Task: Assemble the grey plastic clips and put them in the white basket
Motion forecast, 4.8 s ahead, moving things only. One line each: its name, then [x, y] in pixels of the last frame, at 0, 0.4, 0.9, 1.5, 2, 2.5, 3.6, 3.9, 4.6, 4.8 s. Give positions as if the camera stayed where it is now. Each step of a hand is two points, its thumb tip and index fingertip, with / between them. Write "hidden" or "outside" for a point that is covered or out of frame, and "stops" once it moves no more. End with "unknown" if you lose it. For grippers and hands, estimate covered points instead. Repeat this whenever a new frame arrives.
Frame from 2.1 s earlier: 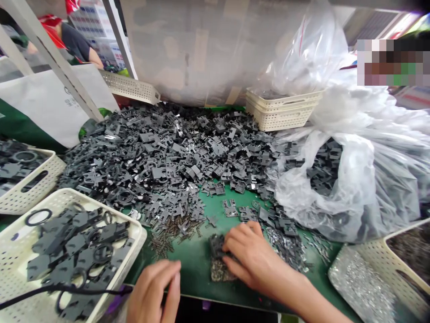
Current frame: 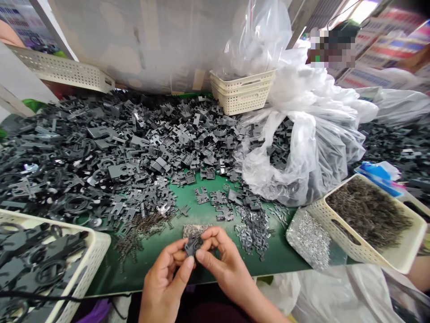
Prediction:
grey plastic clip base plate: [192, 247] [192, 247] [192, 247] [192, 247] [194, 249] [193, 248] [195, 243] [194, 241] stops
small grey plastic slider: [192, 245] [197, 243] [197, 240] [195, 225] [195, 235] hidden hidden hidden hidden hidden
grey plastic ring lever: hidden hidden hidden hidden hidden hidden hidden hidden [173, 257] [180, 247]
left hand: [191, 255]/[185, 242] [173, 241]/[180, 233] [178, 217]/[178, 215] [182, 229]/[184, 228] [183, 236]/[186, 234] [187, 257]/[184, 235] [187, 254]/[195, 240] [181, 255]/[185, 241] [176, 232]/[186, 238] [182, 288]/[185, 243]
right hand: [197, 250]/[200, 241] [202, 247]/[206, 254] [202, 239]/[205, 243] [201, 226]/[202, 231] [202, 236]/[206, 244] [205, 246]/[208, 256] [167, 193]/[167, 198] [149, 182]/[153, 181] [188, 245]/[177, 237] [196, 254]/[194, 249]

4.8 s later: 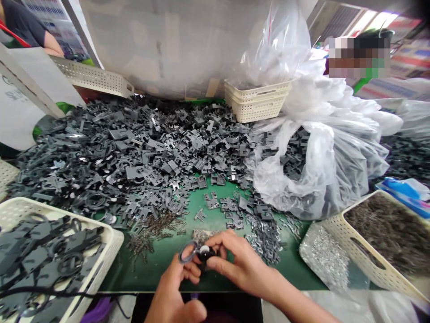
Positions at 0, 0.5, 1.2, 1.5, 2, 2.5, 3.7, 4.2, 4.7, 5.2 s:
grey plastic clip base plate: [208, 246] [209, 245] [211, 251] [211, 254] [212, 259] [213, 258] stops
grey plastic ring lever: [193, 252] [194, 264] [193, 249] [194, 253] [199, 250] stops
left hand: [196, 294]/[197, 248] [199, 267]/[198, 280] [201, 254]/[200, 239] [200, 251]/[205, 234] [201, 251]/[206, 245] stops
right hand: [208, 261]/[206, 255] [213, 273]/[206, 264] [213, 258]/[204, 242] [197, 253]/[194, 249] [212, 246]/[211, 246] [207, 242]/[209, 246] [210, 240]/[215, 243] stops

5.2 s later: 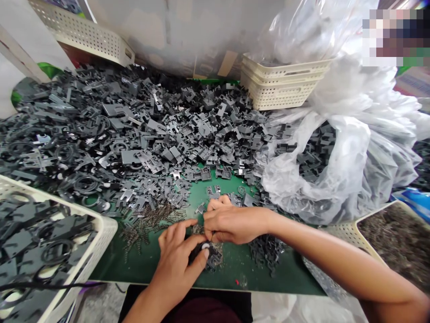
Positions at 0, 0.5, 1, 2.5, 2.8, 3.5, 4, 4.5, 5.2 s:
grey plastic clip base plate: [214, 257] [214, 257] [213, 254] [165, 292] [59, 236] [71, 237] [62, 240] hidden hidden
grey plastic ring lever: [201, 249] [201, 248] [200, 247] [150, 260] [41, 214] [53, 221] stops
grey plastic clip base plate: hidden hidden hidden hidden hidden hidden [232, 169] [202, 243] [206, 244]
left hand: [202, 249]/[208, 243] [202, 248]/[206, 240] [203, 248]/[199, 236] [137, 284]/[143, 263] [42, 237]/[45, 228] [49, 232]/[46, 243] [169, 262]/[173, 250] [192, 233]/[200, 228] [204, 214]/[202, 209]
right hand: [213, 241]/[216, 244] [211, 242]/[215, 242] [256, 181]/[251, 176] [188, 315]/[181, 276] [192, 282]/[183, 277] [195, 189]/[194, 185] [233, 175]/[231, 162] [201, 258]/[207, 252] [258, 237]/[256, 243]

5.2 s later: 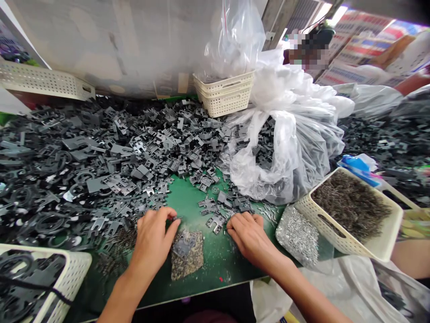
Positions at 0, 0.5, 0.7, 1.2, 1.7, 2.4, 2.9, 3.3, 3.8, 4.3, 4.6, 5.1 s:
small grey plastic slider: [173, 218] [184, 245] [181, 248] [181, 240] [181, 244] [184, 244] [181, 262] hidden hidden hidden hidden hidden
left hand: [177, 220]/[177, 216] [180, 241]/[181, 240] [174, 245]/[184, 244] [169, 245]/[166, 237] [174, 253]/[169, 250] [164, 275]/[169, 264] [169, 273]/[170, 250] [177, 258]/[176, 229] [182, 254]/[179, 231] [181, 253]/[191, 244] [180, 263]/[184, 242] [163, 264]/[168, 252]
right hand: [232, 229]/[232, 234] [190, 253]/[188, 250] [191, 251]/[189, 254] [184, 251]/[190, 235] [184, 250]/[188, 236] [189, 248]/[192, 253] [187, 266]/[193, 271] [200, 249]/[206, 259] [198, 243]/[200, 247] [200, 236]/[201, 237] [178, 216]/[178, 220] [87, 208]/[88, 212]

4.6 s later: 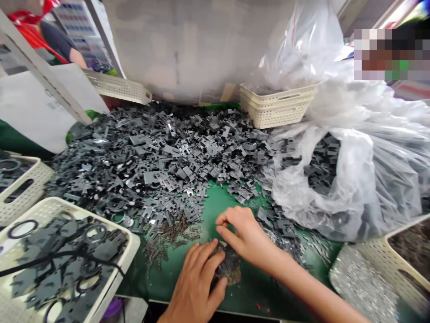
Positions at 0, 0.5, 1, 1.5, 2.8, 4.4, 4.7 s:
grey plastic ring lever: hidden hidden [125, 200] [201, 227] [220, 230] hidden [223, 251]
left hand: [218, 277]/[224, 255] [202, 272]/[208, 261] [193, 268]/[198, 265] [202, 231]/[205, 236] [189, 229]/[180, 215] unknown
right hand: [220, 226]/[220, 231] [141, 199]/[141, 202] [142, 202]/[144, 200] [211, 243]/[208, 231] [227, 248]/[224, 233] [208, 279]/[203, 264] [225, 256]/[223, 252]

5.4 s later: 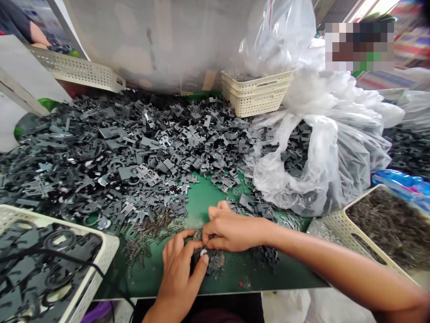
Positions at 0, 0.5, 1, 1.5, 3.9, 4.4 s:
left hand: [201, 255]/[204, 247] [201, 255]/[204, 248] [201, 258]/[199, 249] [191, 256]/[188, 246] outside unknown
right hand: [208, 245]/[211, 249] [208, 248]/[210, 248] [215, 229]/[212, 222] [226, 213]/[223, 203] [196, 274]/[189, 275] [145, 180]/[142, 170]

